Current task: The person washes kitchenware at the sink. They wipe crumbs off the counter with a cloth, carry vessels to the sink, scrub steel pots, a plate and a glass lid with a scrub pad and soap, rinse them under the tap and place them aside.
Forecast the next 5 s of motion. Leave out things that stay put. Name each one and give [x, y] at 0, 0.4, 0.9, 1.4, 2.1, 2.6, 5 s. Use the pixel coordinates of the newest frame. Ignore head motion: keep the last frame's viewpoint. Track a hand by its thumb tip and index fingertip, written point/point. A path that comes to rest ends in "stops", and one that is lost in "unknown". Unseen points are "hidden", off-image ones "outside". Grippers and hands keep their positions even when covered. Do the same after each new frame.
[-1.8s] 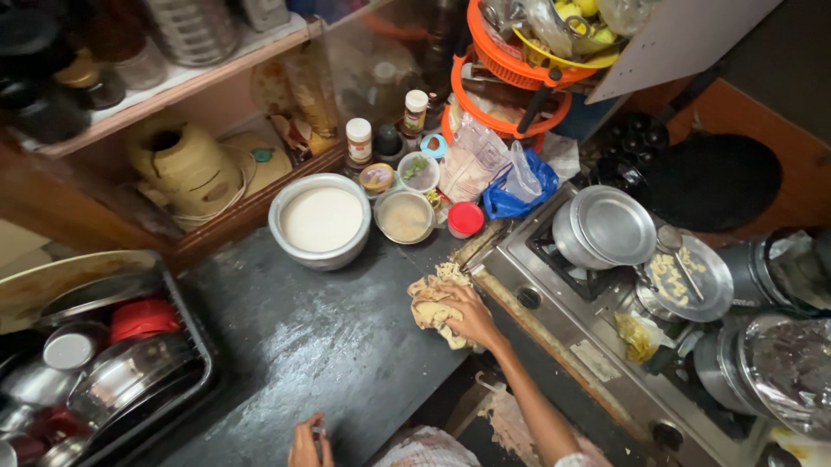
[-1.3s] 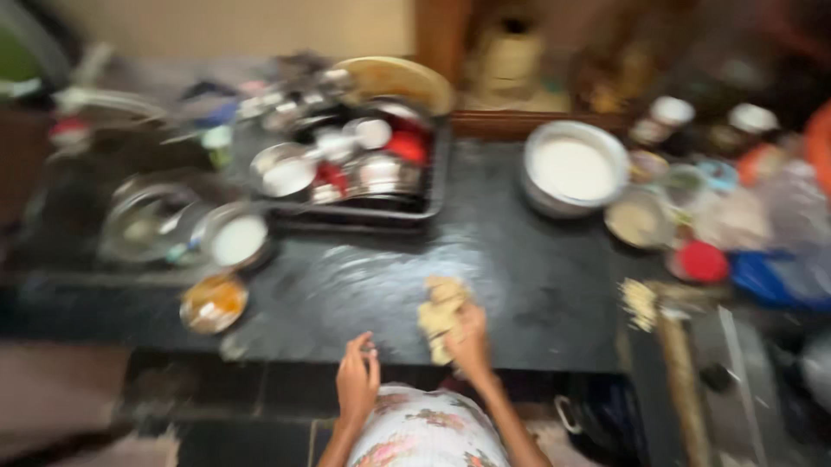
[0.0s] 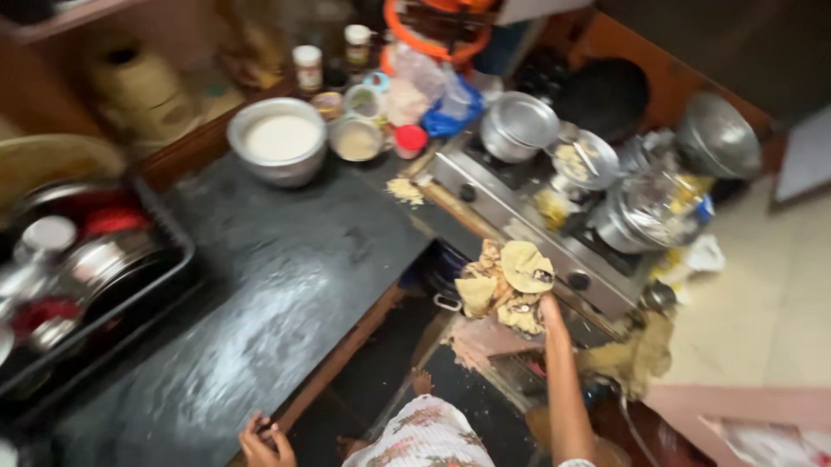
yellow wiping cloth: [506, 285] [446, 225] [659, 333] hidden hidden hidden hidden
left hand: [270, 416]/[253, 405] [352, 333]/[344, 319] [412, 311]/[408, 295] [388, 357]/[379, 341] outside outside outside
right hand: [525, 253]/[504, 256] [485, 246]/[485, 232] [623, 312]/[642, 297] [559, 283]/[576, 273] [242, 351]/[209, 339] [102, 217]/[97, 212] [39, 322]/[20, 316]

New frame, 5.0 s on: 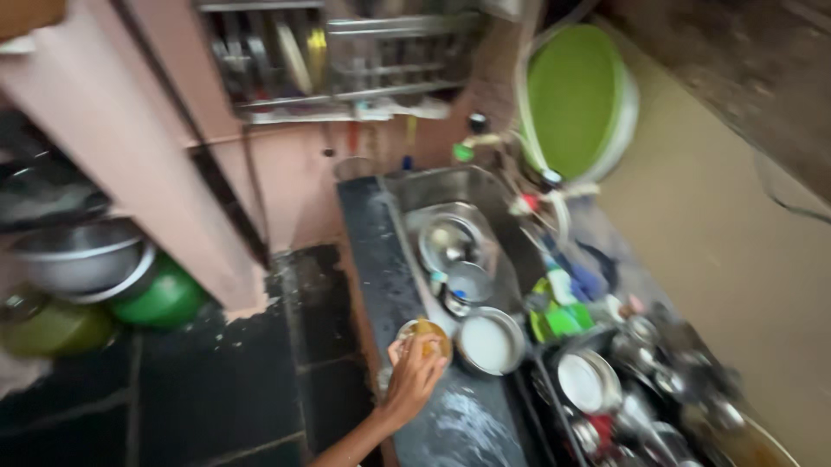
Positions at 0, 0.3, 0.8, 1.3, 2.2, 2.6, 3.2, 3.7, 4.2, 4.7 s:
flat aluminium lid: [574, 329] [574, 329] [574, 329] [574, 329] [574, 329] [574, 329] [574, 329] [574, 324] outside outside
left hand: [441, 363]/[437, 362] [315, 332]/[310, 303] [245, 285]/[228, 261] [225, 279]/[213, 258] [278, 280]/[279, 279] [340, 301]/[338, 299] [543, 354]/[539, 323] [546, 334]/[541, 326] outside outside
right hand: [598, 430]/[608, 421] [481, 336]/[483, 324] [397, 189]/[398, 184] [338, 172]/[337, 172] [385, 240]/[388, 233] [524, 357]/[529, 352] outside outside/[593, 466] outside outside

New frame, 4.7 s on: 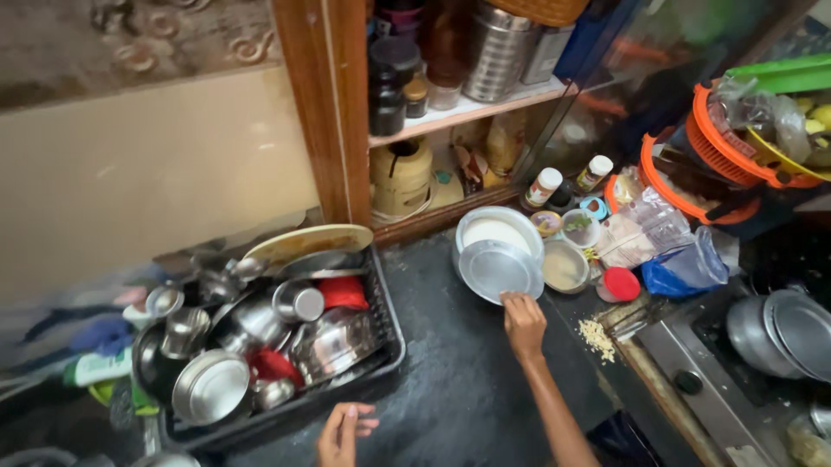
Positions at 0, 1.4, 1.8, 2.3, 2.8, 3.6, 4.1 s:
flat aluminium lid: [500, 271] [529, 230] [493, 244] [492, 243] [437, 258] stops
left hand: [348, 410]/[363, 410] [346, 393]/[356, 396] [361, 395]/[371, 400] [362, 406]/[375, 409] outside outside outside
right hand: [506, 301]/[502, 293] [538, 282]/[539, 272] [493, 278]/[490, 264] [488, 279]/[496, 264] [389, 407]/[387, 401] outside outside

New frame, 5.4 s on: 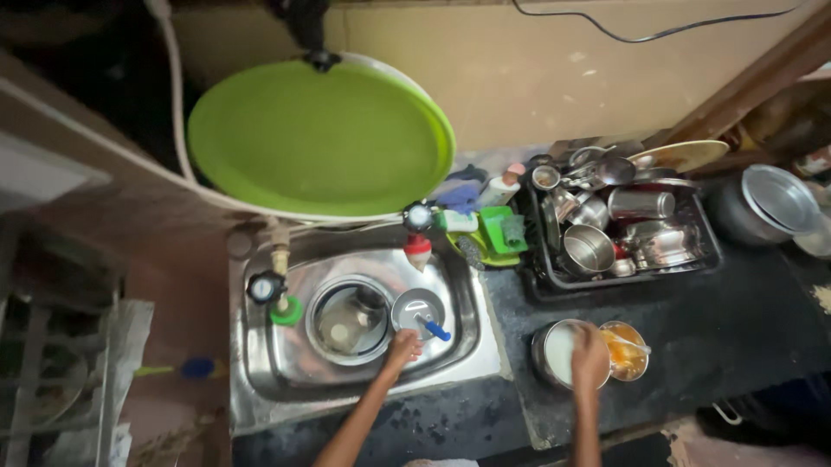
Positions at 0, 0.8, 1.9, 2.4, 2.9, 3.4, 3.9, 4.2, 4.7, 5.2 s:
steel pot of milky liquid: [566, 353] [630, 373] stops
green rectangular soap dish: [503, 230] [513, 246] [510, 322] stops
blue-handled knife: [434, 328] [427, 332] [387, 370] [393, 369] [394, 373] [401, 377] [404, 384] [400, 378] [401, 373] [401, 370]
green scrub pad: hidden hidden hidden [494, 337] [513, 320] [411, 355] [438, 335] [468, 335] [417, 361] [429, 356]
left hand: [420, 327]/[424, 329] [438, 324]/[412, 311] [382, 373]/[386, 364] [385, 372]/[393, 366] [389, 377]/[395, 369] [397, 381]/[405, 369] [395, 386]/[404, 378] [403, 388]/[395, 367] [402, 385]/[406, 381] [392, 379]/[395, 379]
right hand: [567, 320]/[572, 315] [496, 277]/[500, 275] [554, 327]/[558, 331] [497, 334]/[498, 324] [498, 323]/[499, 311] [434, 370]/[418, 353] [444, 349]/[441, 342] [460, 348]/[464, 333] [437, 370]/[416, 350] [441, 348]/[429, 342]

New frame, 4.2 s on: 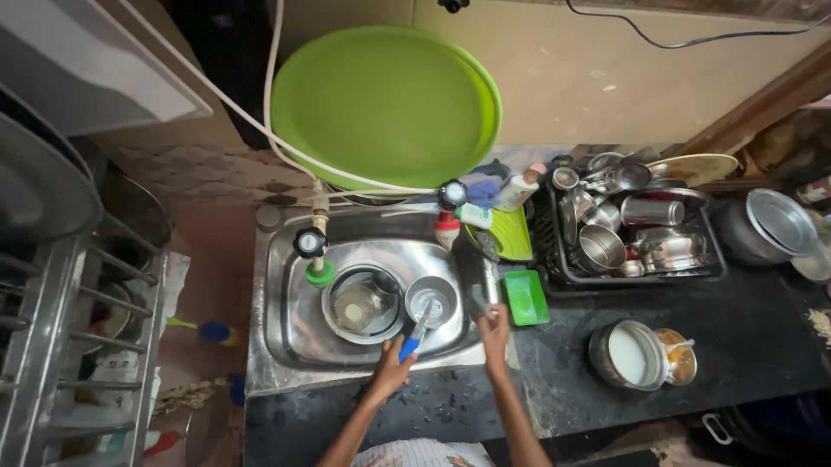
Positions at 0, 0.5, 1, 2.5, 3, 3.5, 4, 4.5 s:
blue-handled knife: [417, 335] [423, 324] [424, 320] [412, 329] [488, 386] [504, 382] stops
green scrub pad: [482, 304] [433, 322] [443, 320] [416, 332] [526, 292] [531, 285] [527, 308] [512, 325]
rounded steel tumbler: [384, 285] [384, 285] [384, 285] [384, 285] [384, 285] [384, 285] [384, 285] [393, 269]
left hand: [415, 349]/[408, 330] [416, 344]/[420, 341] [407, 337]/[409, 338] [391, 309]/[402, 309] [462, 333]/[481, 346] [433, 325]/[431, 319] [357, 302]/[359, 292] [404, 277]/[400, 272]
right hand: [473, 315]/[478, 302] [451, 333]/[434, 311] [456, 313]/[444, 307] [443, 321]/[436, 332] [514, 288]/[530, 276] [524, 278]/[519, 261] [537, 302]/[537, 302] [524, 325]/[522, 328]

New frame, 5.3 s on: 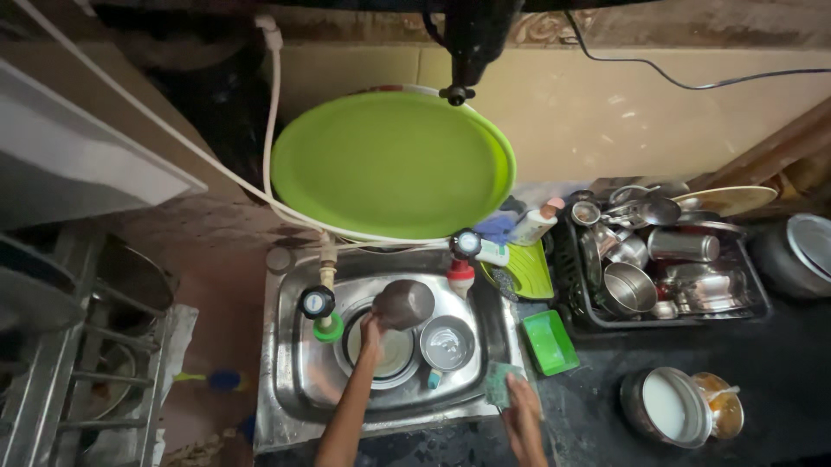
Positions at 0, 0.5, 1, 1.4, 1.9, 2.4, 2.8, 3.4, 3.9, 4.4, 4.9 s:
green scrub pad: [503, 384] [416, 359] [427, 373] [442, 365] [447, 377] [446, 373] [445, 382] [434, 367] [417, 363] [443, 383] [478, 340]
rounded steel tumbler: [403, 305] [433, 344] [450, 354] [452, 356] [455, 369] [451, 364] [455, 365] [400, 337] [425, 360] [439, 378] [440, 361]
left hand: [379, 297]/[386, 293] [396, 341]/[409, 336] [395, 335]/[415, 339] [414, 345]/[432, 348] [417, 355]/[440, 361] [418, 363]/[445, 367] [414, 352]/[432, 347] [373, 351]/[406, 333] [392, 353]/[417, 337] [410, 356]/[417, 341] [404, 347]/[419, 340]
right hand: [505, 372]/[501, 368] [420, 369]/[417, 346] [430, 375]/[429, 346] [439, 373]/[437, 350] [442, 392]/[440, 362] [438, 393]/[436, 369] [447, 400]/[441, 371] [433, 380]/[421, 365] [429, 388]/[423, 363] [459, 389]/[455, 362] [479, 347]/[460, 327]

